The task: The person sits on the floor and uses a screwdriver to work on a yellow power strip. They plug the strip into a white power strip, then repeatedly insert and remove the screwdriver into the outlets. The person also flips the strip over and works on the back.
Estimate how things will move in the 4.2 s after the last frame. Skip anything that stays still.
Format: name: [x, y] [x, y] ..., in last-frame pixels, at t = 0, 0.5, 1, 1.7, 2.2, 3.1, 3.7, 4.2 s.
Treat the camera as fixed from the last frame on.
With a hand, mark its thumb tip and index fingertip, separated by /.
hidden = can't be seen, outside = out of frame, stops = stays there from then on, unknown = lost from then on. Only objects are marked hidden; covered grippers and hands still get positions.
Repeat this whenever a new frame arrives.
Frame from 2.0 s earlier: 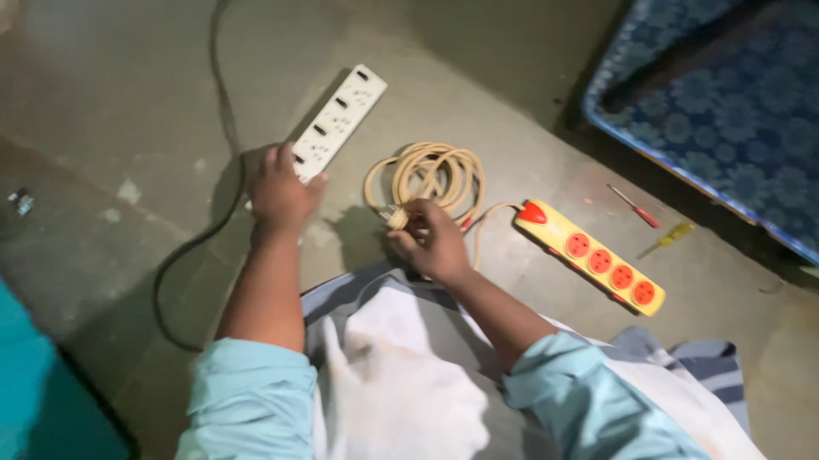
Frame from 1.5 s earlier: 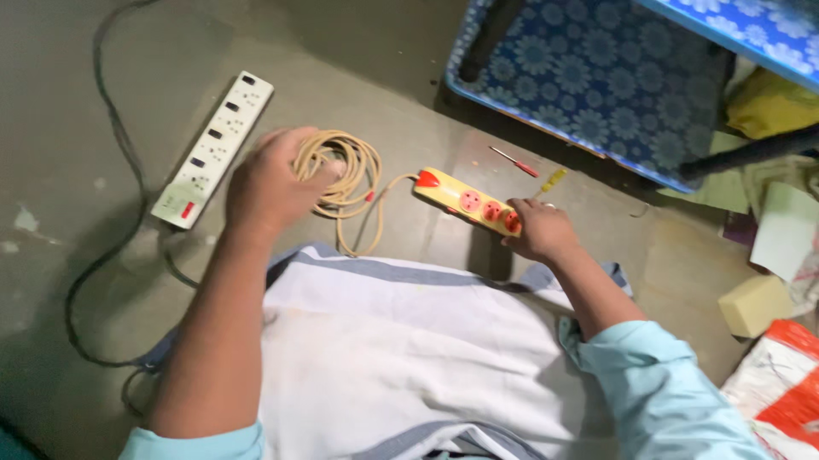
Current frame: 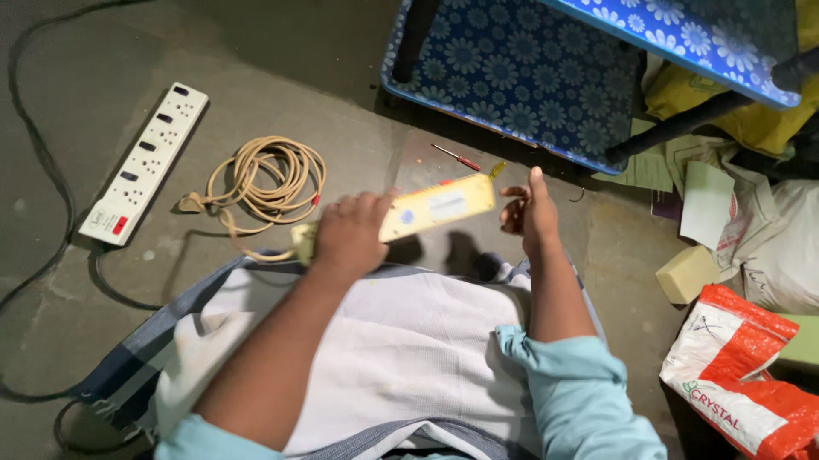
yellow power strip: [394, 217] [359, 215] [391, 218] [383, 307] [393, 325] stops
red-handled screwdriver: [459, 158] [461, 160] [506, 149] [532, 280] [605, 337] [526, 345] [550, 334] [538, 330]
left hand: [381, 242]/[394, 191] [357, 247]/[358, 199] [382, 249]/[390, 199] [356, 332]/[378, 268] [379, 353]/[401, 296] stops
right hand: [534, 171]/[505, 190] [488, 168]/[489, 153] [507, 143]/[509, 141] [519, 286]/[519, 258] [622, 356]/[644, 348] [538, 364]/[546, 360] [572, 347]/[591, 333] [551, 339]/[561, 325]

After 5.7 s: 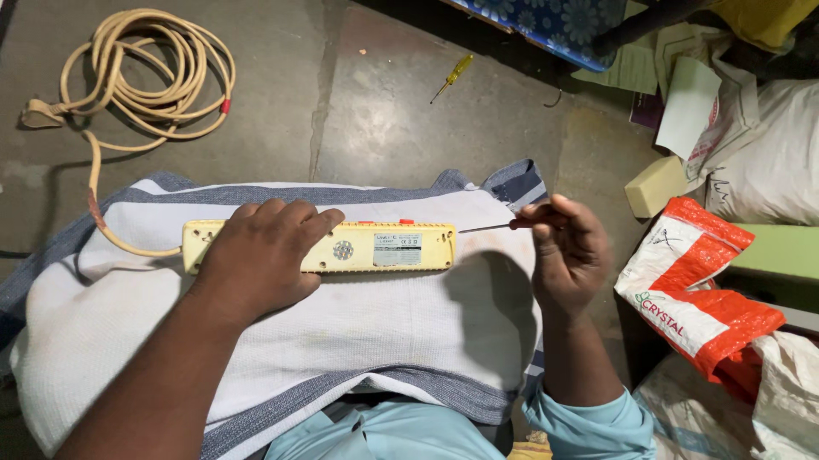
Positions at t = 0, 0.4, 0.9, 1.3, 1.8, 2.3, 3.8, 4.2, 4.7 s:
yellow power strip: [320, 247] [319, 247] [319, 245] [320, 246] [320, 249] [322, 249] [157, 170] [131, 74] [70, 8]
red-handled screwdriver: [512, 224] [496, 222] [481, 220] [486, 189] [492, 228] hidden [369, 265] [380, 187] [388, 122]
left hand: [308, 277]/[338, 212] [306, 277]/[337, 210] [306, 275]/[339, 209] [307, 274]/[339, 210] [308, 278]/[337, 213] [308, 279]/[337, 214] [157, 213]/[94, 139] [202, 107]/[231, 79] [96, 69]/[196, 35]
right hand: [540, 228]/[556, 198] [512, 226]/[520, 199] [491, 213]/[490, 190] [499, 160]/[493, 143] [483, 230]/[486, 211] [452, 243]/[456, 236] [322, 286]/[324, 228] [345, 197]/[348, 158] [414, 97]/[418, 79]

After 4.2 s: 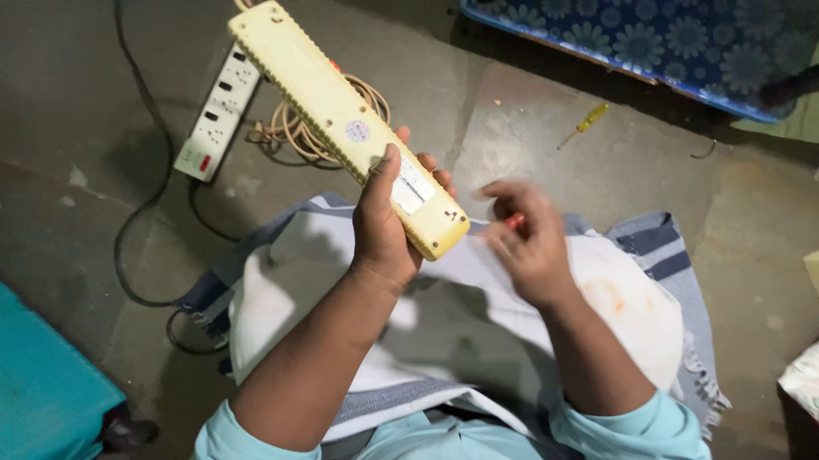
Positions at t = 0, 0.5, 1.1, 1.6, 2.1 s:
yellow power strip: [346, 128] [319, 86] [308, 86] stops
red-handled screwdriver: [511, 224] [522, 167] [494, 179] [474, 181] [489, 182]
left hand: [387, 152]/[404, 130] [328, 125]/[385, 98] [332, 124]/[371, 98] [330, 127]/[375, 97] [325, 138]/[380, 101]
right hand: [479, 228]/[486, 196] [550, 147]/[555, 130] [517, 189]/[531, 165] [480, 197]/[496, 163] [503, 198]/[522, 170]

